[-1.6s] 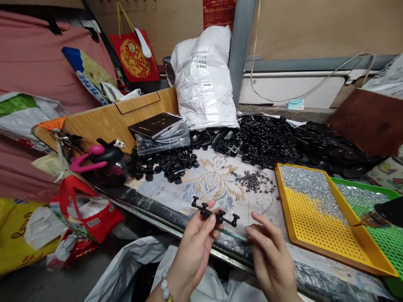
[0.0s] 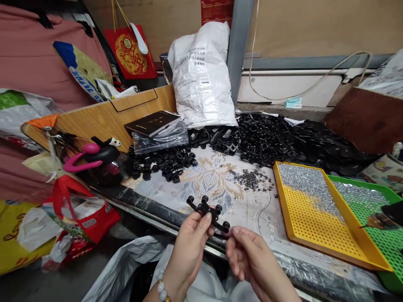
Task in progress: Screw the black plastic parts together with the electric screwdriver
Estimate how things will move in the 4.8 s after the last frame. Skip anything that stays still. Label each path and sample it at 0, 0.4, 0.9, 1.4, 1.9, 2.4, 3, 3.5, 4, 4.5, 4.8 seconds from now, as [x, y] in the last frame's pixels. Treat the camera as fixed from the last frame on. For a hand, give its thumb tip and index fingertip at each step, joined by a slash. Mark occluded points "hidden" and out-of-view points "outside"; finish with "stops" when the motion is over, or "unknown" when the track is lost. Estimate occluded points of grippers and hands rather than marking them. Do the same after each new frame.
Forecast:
black plastic linkage with round knobs: [208, 213] [207, 215] [206, 213] [226, 204] [226, 232] [209, 216] [210, 217] [215, 222] [218, 223] [207, 216] [164, 208]
left hand: [213, 212]/[215, 212] [212, 213]/[212, 207] [215, 215]/[216, 220] [203, 213]/[208, 209] [220, 228]/[230, 228] [209, 218]/[215, 215] [209, 215]/[212, 211] [217, 219]/[219, 215] [222, 223]/[223, 215] [207, 217]/[210, 209] [168, 206]/[170, 203]
right hand: [230, 226]/[226, 233] [226, 230]/[225, 225] [218, 231]/[218, 230] [240, 217]/[235, 220] [245, 194]/[239, 193] [247, 194]/[246, 198] [250, 205]/[247, 207] [237, 210]/[234, 212] [228, 214]/[226, 216] [217, 208]/[214, 207] [198, 187]/[193, 189]

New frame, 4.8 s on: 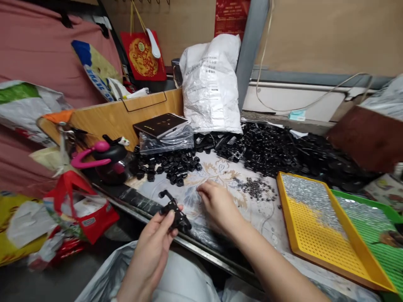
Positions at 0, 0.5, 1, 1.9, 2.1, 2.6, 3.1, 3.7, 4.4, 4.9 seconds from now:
black plastic linkage with round knobs: [176, 211] [213, 215] [207, 213] [221, 216] [220, 215] [222, 217] [220, 214] [218, 214] [219, 214] [225, 216]
left hand: [180, 210]/[180, 207] [211, 214]/[213, 208] [207, 211]/[208, 208] [220, 215]/[221, 211] [219, 214]/[220, 210] [221, 215]/[222, 210] [220, 215]/[220, 211] [220, 215]/[219, 213] [219, 214]/[219, 210] [219, 218]/[220, 206]
right hand: [208, 193]/[203, 194] [259, 197]/[254, 198] [235, 189]/[235, 185] [253, 201]/[253, 205] [253, 203]/[254, 206] [252, 202]/[252, 203] [238, 223]/[235, 227] [235, 230]/[230, 231] [241, 225]/[235, 219] [229, 221]/[229, 228]

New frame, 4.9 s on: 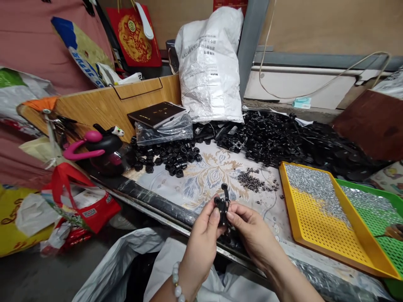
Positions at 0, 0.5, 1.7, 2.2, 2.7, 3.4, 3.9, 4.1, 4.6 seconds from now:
black plastic linkage with round knobs: [224, 206] [228, 211] [248, 206] [247, 208] [255, 203] [255, 213] [241, 215] stops
black plastic housing shell: hidden hidden hidden [214, 169] [223, 175] [224, 215] [222, 211] [221, 213] [225, 213]
left hand: [218, 209]/[219, 197] [217, 201]/[205, 187] [211, 181]/[215, 181] [212, 173]/[212, 169] [225, 184]/[227, 170] [224, 204]/[227, 200] [224, 206]/[219, 191] [224, 209]/[219, 193] [229, 212]/[223, 195]
right hand: [228, 212]/[228, 218] [227, 215]/[218, 211] [251, 201]/[242, 202] [249, 203]/[243, 202] [255, 201]/[248, 201] [253, 211]/[249, 211] [236, 219]/[233, 216] stops

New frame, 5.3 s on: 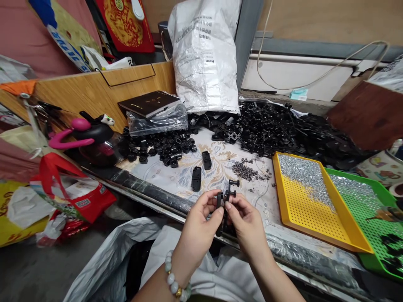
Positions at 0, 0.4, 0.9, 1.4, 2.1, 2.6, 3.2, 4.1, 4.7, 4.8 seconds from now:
black plastic linkage with round knobs: [229, 200] [228, 199] [224, 199] [223, 200] [212, 202] [213, 207] [215, 203] [221, 221] [233, 202] [230, 202]
black plastic housing shell: [220, 203] [220, 203] [218, 200] [217, 199] [209, 202] [209, 207] [212, 202] [216, 213] [228, 198] [225, 199]
left hand: [223, 206]/[221, 190] [224, 206]/[222, 193] [220, 201]/[219, 188] [220, 207]/[216, 182] [217, 192]/[216, 197] [216, 194]/[212, 186] [221, 192]/[212, 184] [227, 212]/[225, 190] [215, 196]/[213, 186] [214, 191]/[220, 190]
right hand: [224, 202]/[225, 204] [224, 202]/[224, 203] [220, 202]/[225, 204] [217, 201]/[225, 202] [285, 151]/[280, 154] [313, 151]/[315, 151] [336, 140]/[333, 136] [231, 195]/[218, 193] [242, 205]/[231, 199] [243, 220]/[228, 213]

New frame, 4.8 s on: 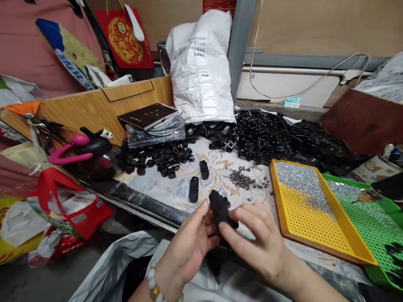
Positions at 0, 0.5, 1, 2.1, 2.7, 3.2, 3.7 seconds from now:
black plastic linkage with round knobs: [225, 215] [217, 206] [222, 207] [258, 226] stops
black plastic housing shell: [220, 212] [214, 213] [219, 213] [257, 224] stops
black electric screwdriver: outside outside outside [358, 154] [339, 154] [382, 167] [337, 177]
left hand: [210, 204]/[216, 202] [210, 203]/[211, 196] [227, 214]/[222, 202] [267, 220]/[257, 214] [267, 220]/[256, 214] [266, 222]/[258, 217] [265, 223]/[261, 219]
right hand: [239, 234]/[223, 227] [228, 230]/[228, 224] [233, 228]/[231, 227] [343, 150]/[332, 152] [322, 152]/[318, 153] [351, 166]/[328, 159] [299, 181]/[288, 179]

